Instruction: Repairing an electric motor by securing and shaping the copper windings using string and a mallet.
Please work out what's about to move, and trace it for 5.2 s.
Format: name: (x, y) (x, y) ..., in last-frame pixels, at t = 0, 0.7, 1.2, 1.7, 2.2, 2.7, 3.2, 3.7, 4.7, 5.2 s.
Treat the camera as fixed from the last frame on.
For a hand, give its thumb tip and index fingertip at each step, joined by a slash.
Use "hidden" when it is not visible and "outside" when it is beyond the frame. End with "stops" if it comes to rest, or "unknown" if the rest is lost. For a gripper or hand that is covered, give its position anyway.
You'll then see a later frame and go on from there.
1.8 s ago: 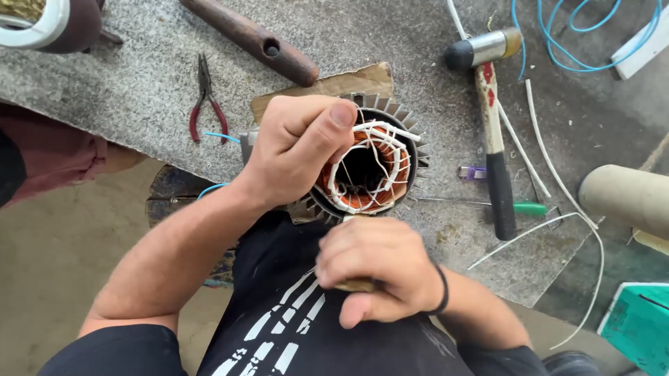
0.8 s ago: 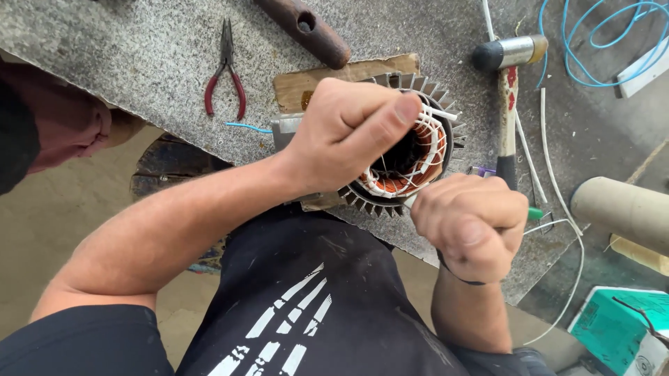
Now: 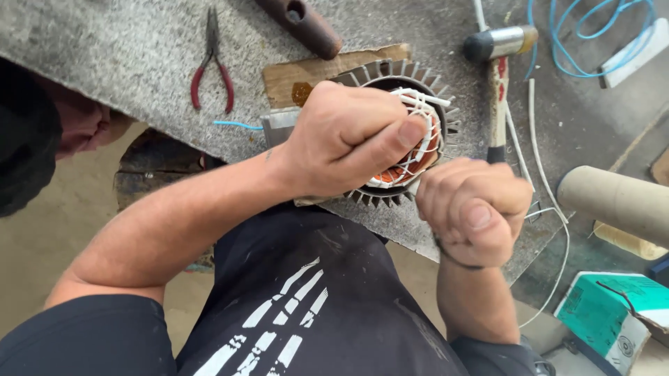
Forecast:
mallet with black and yellow head: (498, 102) (498, 102) (498, 102) (498, 102) (492, 84) (516, 108) (445, 134) (578, 26) (452, 58) (452, 58)
flat tool with taped handle: (415, 188) (414, 200) (415, 204) (417, 207) (418, 210) (420, 211) (428, 212) stops
white lacing string: hidden hidden (469, 139) (537, 171) (497, 178) (500, 184) (497, 183) (495, 187) (504, 190) (501, 191)
left hand: (415, 124)/(381, 158) (413, 144)/(378, 174) (458, 144)/(395, 160) (516, 202)/(484, 225) (483, 239)/(474, 245) (463, 251)/(469, 227) (482, 254)/(476, 234) (483, 261)/(473, 231) (482, 259)/(475, 244) (482, 260)/(473, 246)
right hand: (466, 209)/(460, 234) (503, 267)/(449, 262) (493, 232)/(436, 219) (480, 315)/(487, 209) (480, 98)/(493, 93) (541, 137)/(522, 97) (516, 150)/(473, 105) (591, 70)/(581, 14) (410, 150)/(426, 154) (418, 135)/(426, 134)

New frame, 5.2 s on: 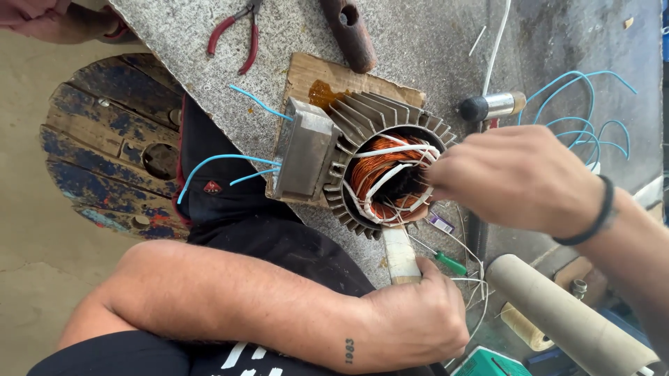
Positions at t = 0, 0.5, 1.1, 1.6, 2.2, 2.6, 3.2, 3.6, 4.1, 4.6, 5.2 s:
mallet with black and yellow head: (489, 125) (489, 125) (489, 125) (489, 125) (518, 148) (483, 213) (447, 208) (498, 199) (482, 213) (464, 213) (490, 179)
flat tool with taped handle: (399, 254) (402, 251) (399, 248) (399, 251) (395, 250) (399, 249) (399, 251) (399, 254) (401, 251) (401, 255) (398, 239)
white lacing string: (473, 256) (475, 253) (481, 255) (469, 255) (465, 254) (457, 238) hidden hidden hidden (454, 239) (461, 246)
left hand: (438, 313)/(433, 298) (444, 309)/(432, 303) (438, 301)/(429, 299) (442, 306)/(430, 300) (434, 304)/(424, 302) (441, 306)/(431, 296) (442, 304)/(432, 298) (442, 309)/(431, 302) (444, 308)/(433, 307) (443, 307)/(429, 309) (439, 304)/(423, 313)
right hand: (437, 180)/(443, 182) (469, 113)/(475, 126) (563, 125)/(553, 137) (453, 253)/(440, 255) (502, 162)/(513, 165) (484, 228)/(493, 204) (461, 228)/(464, 204) (487, 234)/(499, 203) (487, 251)/(484, 213) (477, 247)/(479, 208) (514, 215)/(521, 204)

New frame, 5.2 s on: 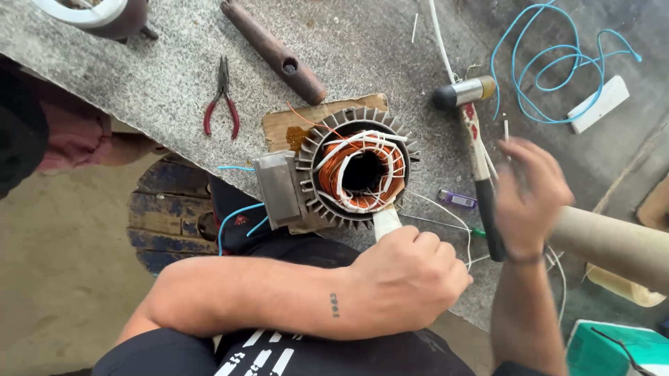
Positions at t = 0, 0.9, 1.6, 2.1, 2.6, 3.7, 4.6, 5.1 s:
flat tool with taped handle: (387, 225) (355, 247) (438, 233) (434, 204) (431, 182) stops
white lacing string: (450, 212) hidden hidden (456, 219) (422, 236) (443, 258) (441, 234) (438, 274)
left hand: (448, 273)/(434, 285) (486, 170)/(425, 157) (465, 190)/(426, 182) (455, 282)/(414, 260) (454, 302)/(408, 279) (386, 198)/(389, 206) (381, 201)/(380, 207) (370, 204)/(368, 213)
right hand: (510, 167)/(510, 154) (390, 220)/(363, 239) (549, 240)/(472, 246) (463, 162)/(455, 173) (420, 238)/(397, 218) (429, 200)/(427, 199) (447, 218)/(420, 203) (389, 186)/(415, 209)

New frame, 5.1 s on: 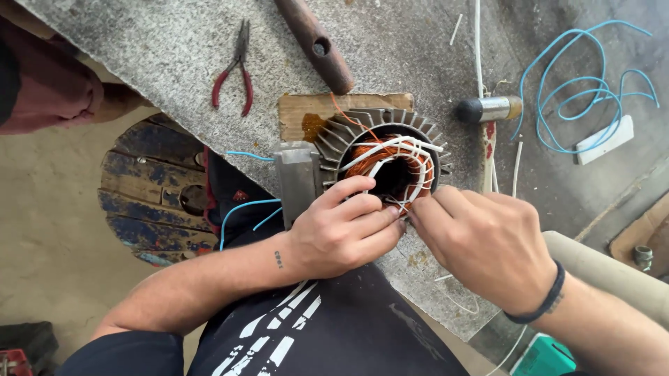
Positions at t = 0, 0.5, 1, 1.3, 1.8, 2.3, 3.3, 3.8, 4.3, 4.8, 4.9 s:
white lacing string: (460, 303) (464, 299) (414, 237) (426, 236) (409, 241) (422, 241) (433, 248) (543, 311) (477, 282) (491, 215) (479, 226)
left hand: (399, 220)/(391, 226) (398, 218)/(385, 228) (392, 221)/(382, 232) (396, 216)/(389, 228) (400, 219)/(401, 231) (393, 223)/(391, 228) (390, 222)/(376, 234) (394, 243)/(362, 223) (468, 257)/(410, 240) (448, 190)/(401, 193) (447, 195)/(398, 195)
right hand: (415, 200)/(440, 229) (415, 206)/(429, 202) (411, 205)/(423, 205) (421, 221)/(420, 218) (417, 202)/(422, 208) (408, 210)/(400, 219) (432, 255)/(448, 264) (577, 326)/(515, 310) (566, 342)/(507, 330) (518, 242)/(513, 239) (463, 279)/(465, 278)

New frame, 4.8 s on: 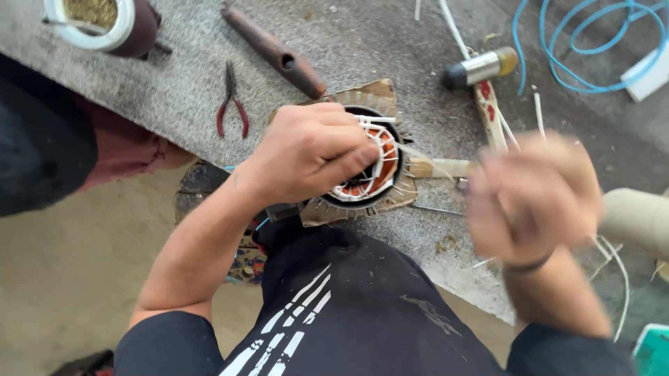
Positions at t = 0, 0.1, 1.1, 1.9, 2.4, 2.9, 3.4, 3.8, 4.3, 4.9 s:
white lacing string: (429, 163) (423, 178) (460, 131) (388, 200) (345, 222) (383, 207) (426, 178) (367, 223) (367, 206) (358, 218)
left hand: (374, 148)/(341, 162) (373, 152)/(341, 164) (393, 167)/(365, 174) (326, 166)/(331, 155) (341, 181)/(356, 168) (338, 180)/(360, 158) (335, 178)/(353, 166) (339, 188)/(356, 164) (338, 184)/(355, 169) (336, 177)/(352, 169)
right hand: (462, 185)/(460, 184) (422, 237)/(425, 235) (385, 181)/(388, 208) (413, 234)/(403, 222) (365, 254)/(357, 245) (423, 241)/(408, 248) (431, 214)/(427, 203) (370, 231)/(362, 234) (365, 240)/(363, 249) (355, 245)/(356, 251)

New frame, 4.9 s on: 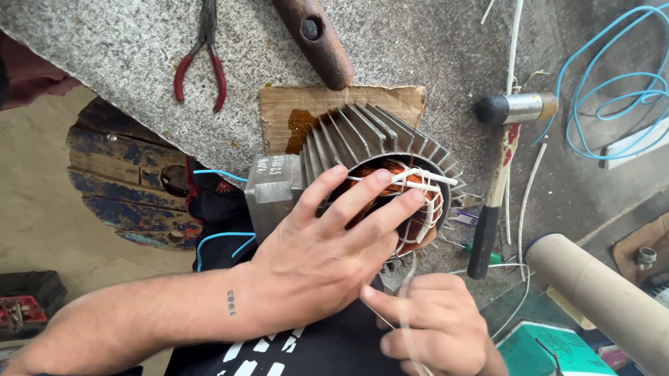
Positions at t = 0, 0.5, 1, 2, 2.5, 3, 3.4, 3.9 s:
white lacing string: (403, 303) (402, 305) (461, 300) (530, 245) (514, 222) (415, 241) (421, 284) (433, 289)
finned electric motor with copper windings: (378, 178) (378, 178) (378, 178) (378, 178) (378, 178) (378, 178) (378, 178) (395, 185)
left hand: (384, 245)/(396, 228) (401, 235)/(406, 215) (413, 218)/(413, 201) (403, 202)/(438, 159) (426, 247)/(443, 222) (423, 279)/(406, 228) (414, 249)/(403, 238) (428, 259)/(416, 246)
right hand: (413, 359)/(393, 340) (434, 365)/(424, 350) outside/(534, 373) (601, 338)/(605, 316) (435, 325)/(442, 294) (491, 331)/(456, 315) outside/(451, 355) outside/(437, 371)

